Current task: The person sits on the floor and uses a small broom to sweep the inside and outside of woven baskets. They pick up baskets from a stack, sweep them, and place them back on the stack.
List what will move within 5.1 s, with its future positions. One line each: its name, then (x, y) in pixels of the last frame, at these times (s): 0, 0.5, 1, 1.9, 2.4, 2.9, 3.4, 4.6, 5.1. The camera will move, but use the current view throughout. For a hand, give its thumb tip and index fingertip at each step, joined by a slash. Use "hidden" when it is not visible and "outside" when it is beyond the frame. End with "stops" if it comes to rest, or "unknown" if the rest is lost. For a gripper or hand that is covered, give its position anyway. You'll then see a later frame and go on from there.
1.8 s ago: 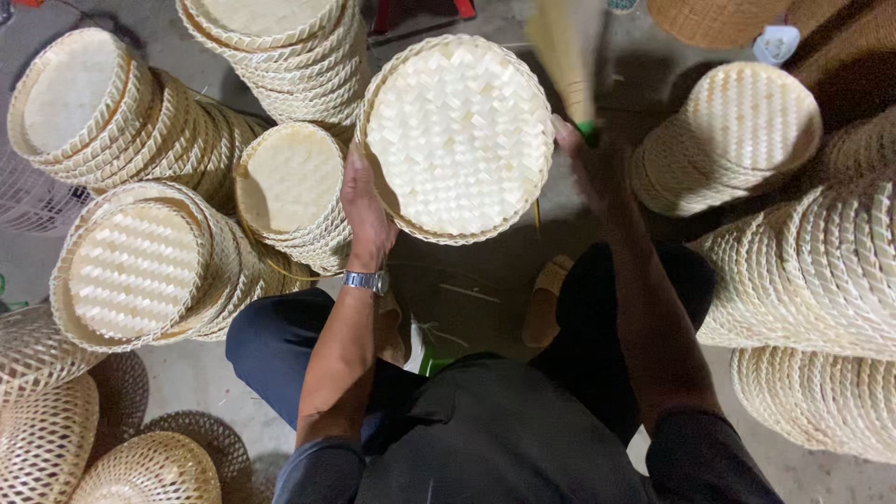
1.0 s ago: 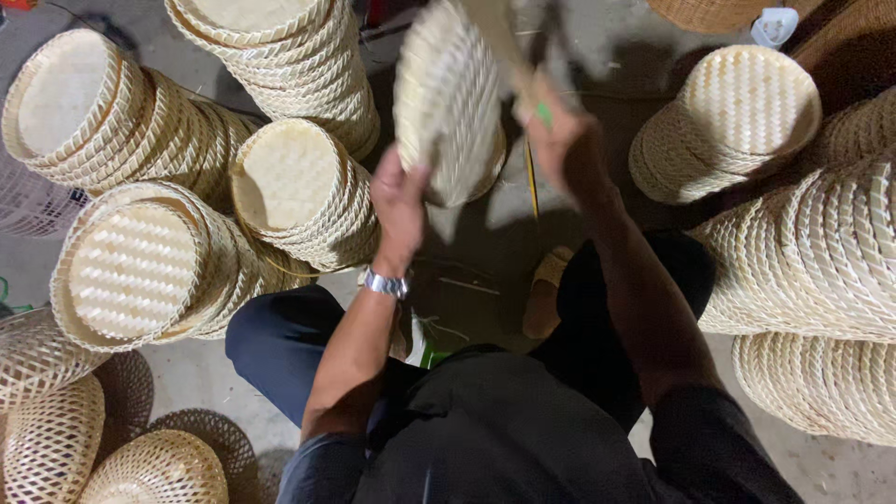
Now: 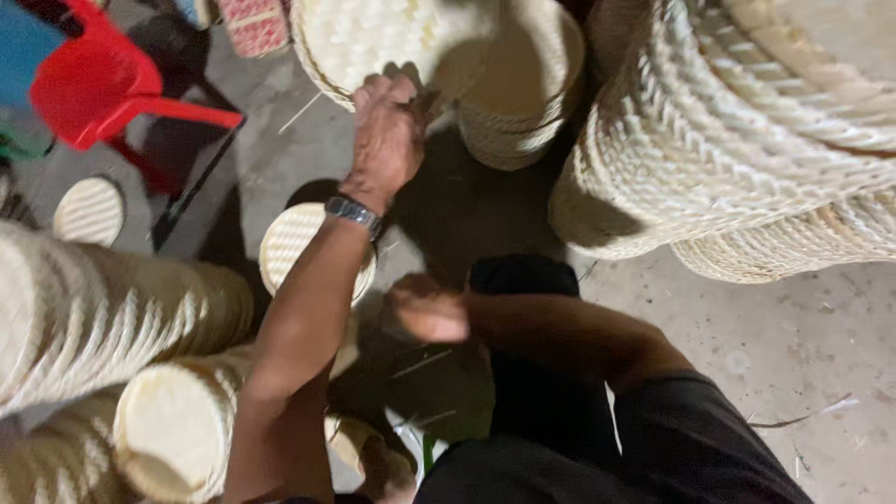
small straw broom with green handle: hidden hidden hidden (363, 280) (348, 252) (313, 283) (259, 354) (270, 448) (270, 295)
round woven bamboo tray: (392, 28) (500, 33) (509, 54) stops
round woven bamboo tray: (314, 255) (314, 255) (314, 255) (314, 255) (301, 250) (266, 279) (275, 340) (199, 413) (190, 427)
left hand: (411, 123)/(423, 105) (503, 109)/(517, 91) (473, 102)/(430, 66) (295, 329)/(289, 320) (311, 294)/(301, 300) (255, 321)/(242, 317) (250, 381)/(230, 372) (224, 430)/(205, 415) (169, 478)/(162, 438)
right hand: (394, 309)/(396, 292) (410, 313)/(406, 301) (416, 314)/(409, 304) (413, 280)/(416, 264) (403, 264)/(392, 236) (366, 292)/(346, 267) (294, 333)/(297, 311) (350, 442)/(331, 431) (370, 335)/(353, 312)

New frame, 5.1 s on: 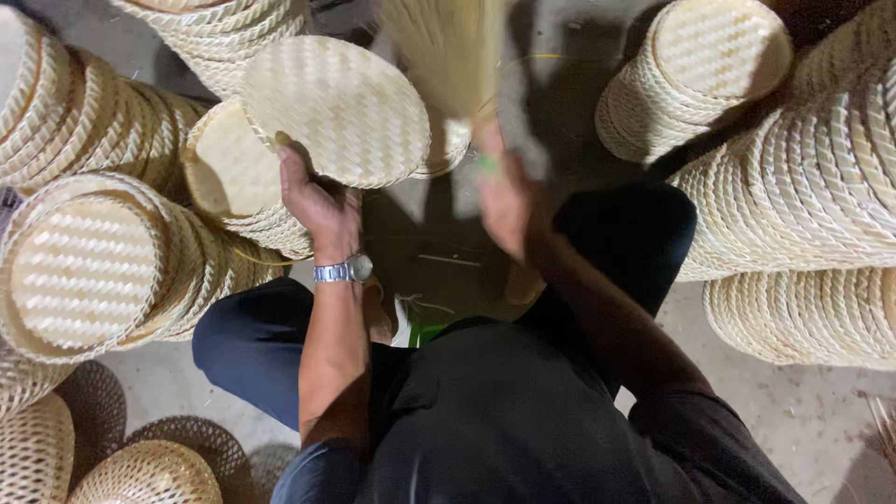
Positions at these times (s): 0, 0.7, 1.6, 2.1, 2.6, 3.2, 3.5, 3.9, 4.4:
small straw broom with green handle: (455, 63) (491, 118) outside outside outside outside (483, 20) (480, 9) (417, 99)
round woven bamboo tray: (336, 112) (404, 111) (506, 93) (703, 6) (746, 25) (724, 28) stops
round woven bamboo tray: (437, 133) (437, 133) (437, 133) (437, 133) (437, 133) (437, 133) (420, 112) (418, 70) (397, 16)
left hand: (276, 151)/(282, 123) (396, 161)/(402, 153) (425, 124)/(431, 118) (610, 62)/(612, 61) (671, 66)/(660, 75) (470, 149)/(454, 120) (420, 176)/(421, 171) (411, 96)/(408, 89) (371, 62)/(375, 52)
right hand: (495, 160)/(501, 128) (491, 195)/(494, 183) (576, 48)/(599, 30) (599, 39)/(624, 25) (629, 35)/(646, 29) (592, 65)/(612, 54) (540, 90)/(558, 78) (532, 71)/(531, 44) (463, 128)/(462, 100)

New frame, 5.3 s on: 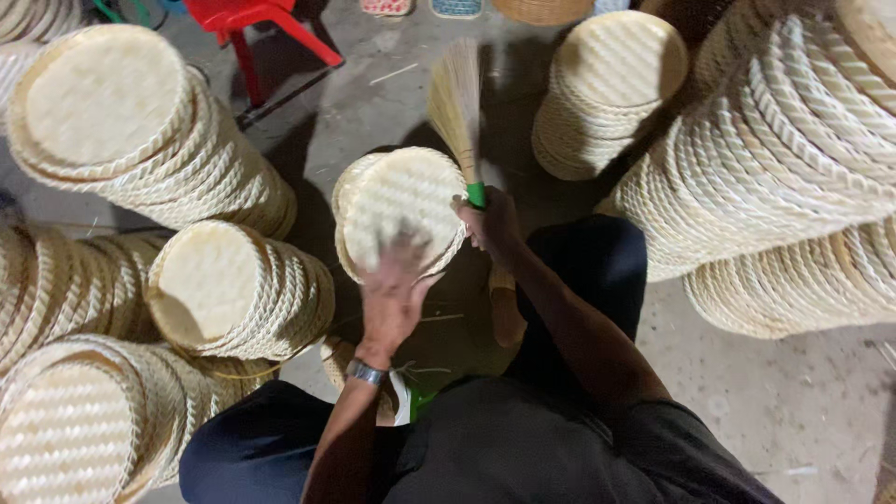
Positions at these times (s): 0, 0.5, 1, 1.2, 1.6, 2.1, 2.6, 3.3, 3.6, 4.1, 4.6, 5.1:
small straw broom with green handle: (461, 123) (380, 167) (419, 101) (442, 114) (423, 111) (455, 304) hidden hidden hidden (471, 175) (446, 178) (401, 140)
round woven bamboo tray: (406, 216) (363, 230) (348, 202) (360, 197) (360, 211) (286, 179) (558, 27) (630, 52) (616, 53) (634, 45) stops
round woven bamboo tray: (385, 194) (385, 194) (385, 194) (385, 194) (385, 194) (385, 194) (385, 194) (385, 194) (385, 194) (385, 194) (385, 200) (359, 170)
left hand: (419, 277)/(407, 245) (309, 255)/(293, 233) (300, 246)/(276, 225) (290, 252)/(281, 233) (431, 289)/(403, 235) (314, 201)/(313, 188) (545, 105)/(554, 91) (613, 111)/(623, 109) (604, 125)/(618, 95) (387, 161)/(375, 147) (405, 248)/(403, 244) (319, 202)/(325, 195)
right hand: (453, 201)/(463, 212) (444, 230)/(440, 201) (443, 197)/(447, 191) (453, 183)/(463, 183) (421, 187)/(433, 190) (478, 287)/(478, 275) (458, 281)/(457, 267) (472, 288)/(467, 276) (479, 281)/(474, 270) (511, 226)/(499, 201) (492, 204)/(479, 178) (448, 204)/(441, 184)

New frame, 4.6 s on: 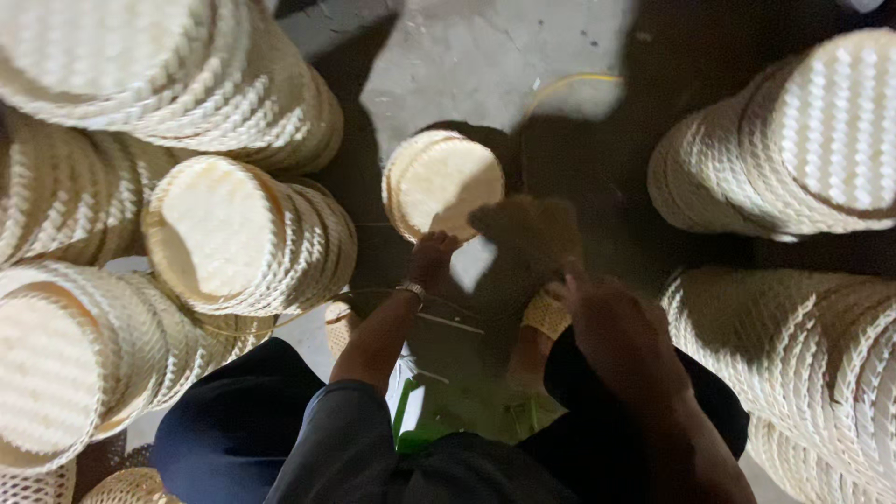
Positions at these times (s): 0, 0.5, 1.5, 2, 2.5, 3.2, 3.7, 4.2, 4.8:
small straw broom with green handle: (539, 241) (503, 174) (380, 219) (539, 188) (608, 190) (389, 350) (384, 317) (556, 180) hidden
round woven bamboo tray: (451, 188) (437, 210) (323, 270) (340, 387) (400, 314) (312, 324) (316, 385) (411, 366) (618, 113)
left hand: (453, 244)/(453, 238) (374, 211)/(384, 200) (318, 251)/(320, 232) (361, 335)/(367, 313) (383, 382)/(318, 338) (284, 287)/(251, 251) (306, 311)/(280, 268) (336, 303)/(337, 276) (442, 141)/(454, 133)
right hand: (585, 303)/(582, 258) (529, 276)/(530, 243) (447, 356)/(444, 314) (549, 297)/(542, 289) (516, 282)/(540, 249) (425, 395)/(426, 364) (455, 373)/(472, 350) (533, 280)/(557, 274) (521, 360)/(538, 344)

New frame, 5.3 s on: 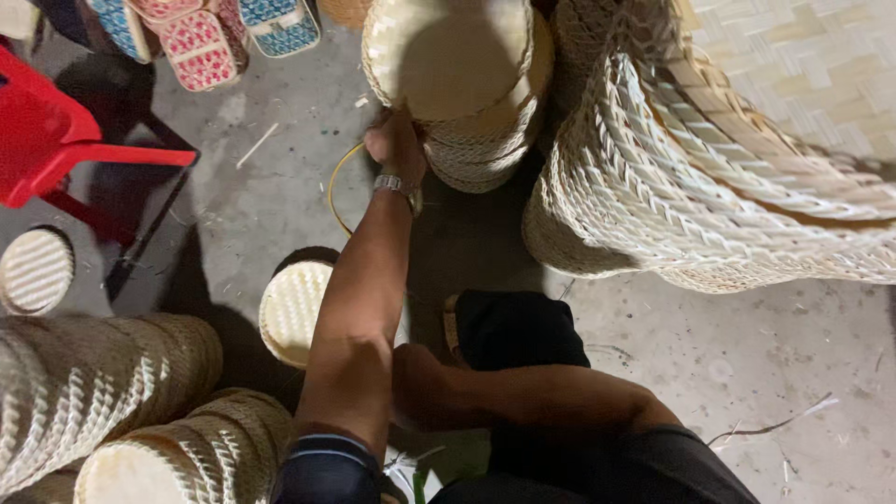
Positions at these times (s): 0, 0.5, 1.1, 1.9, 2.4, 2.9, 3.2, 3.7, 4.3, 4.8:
small straw broom with green handle: hidden hidden (344, 251) (276, 273) (133, 419) (285, 297) (267, 295) (211, 341) (234, 454) (192, 433)
round woven bamboo tray: (448, 45) (466, 52) (446, 96) stops
round woven bamboo tray: (308, 311) (308, 311) (308, 311) (267, 305) (212, 356) (127, 419) (194, 407) (198, 414) (158, 479) (125, 476)
left hand: (401, 107)/(407, 117) (432, 102)/(432, 115) (278, 250)/(262, 240) (273, 350)/(275, 342) (197, 404)/(200, 383) (184, 462)/(187, 444) (282, 468)/(271, 443) (147, 497)/(138, 469) outside/(116, 496) outside
right hand: (399, 408)/(398, 387) (404, 406)/(402, 385) (417, 305)/(414, 287) (346, 315)/(325, 277) (267, 423)/(255, 398) (337, 351)/(356, 342) (286, 365)/(291, 348) (312, 377)/(292, 372) (231, 399)/(194, 372) (307, 439)/(297, 428)

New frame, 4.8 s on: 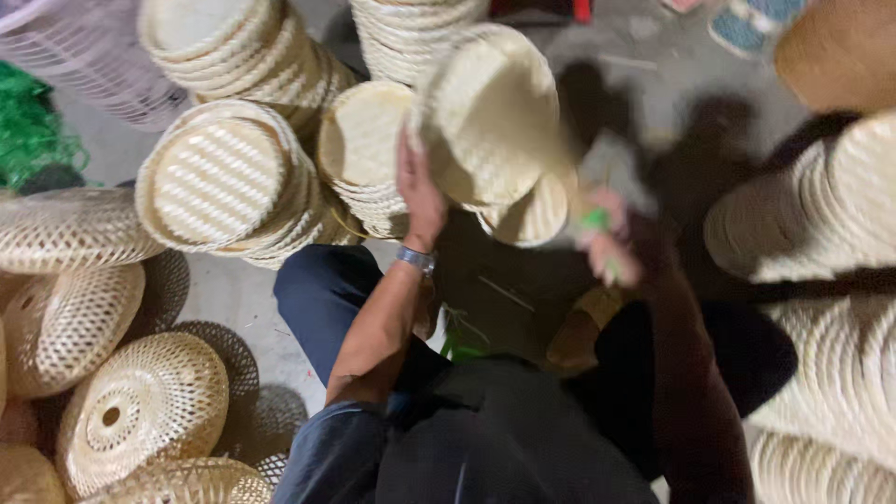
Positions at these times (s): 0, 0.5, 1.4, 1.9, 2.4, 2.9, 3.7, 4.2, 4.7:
small straw broom with green handle: (546, 147) (653, 123) (535, 185) (736, 127) (704, 27) (761, 62) (726, 83) (637, 116) (602, 121)
round woven bamboo tray: (486, 119) (542, 167) (509, 152) (577, 124) (717, 130) outside stops
round woven bamboo tray: (526, 207) (526, 207) (526, 207) (526, 207) (526, 207) (526, 207) (526, 207) (518, 226) (524, 252)
left hand: (421, 149)/(408, 123) (461, 173)/(453, 150) (485, 176)/(488, 158) (546, 203)/(562, 184) (638, 193)/(655, 185) (855, 224)/(868, 220) (623, 230)/(641, 210) (498, 288)/(505, 273) (502, 312)/(511, 295)
right hand: (588, 233)/(581, 221) (608, 181)/(619, 197) (557, 258)/(572, 226) (687, 195)/(694, 209) (669, 183)/(680, 176) (723, 205)/(736, 208) (714, 217)/(732, 207) (667, 225)/(691, 205) (635, 207)/(657, 207)

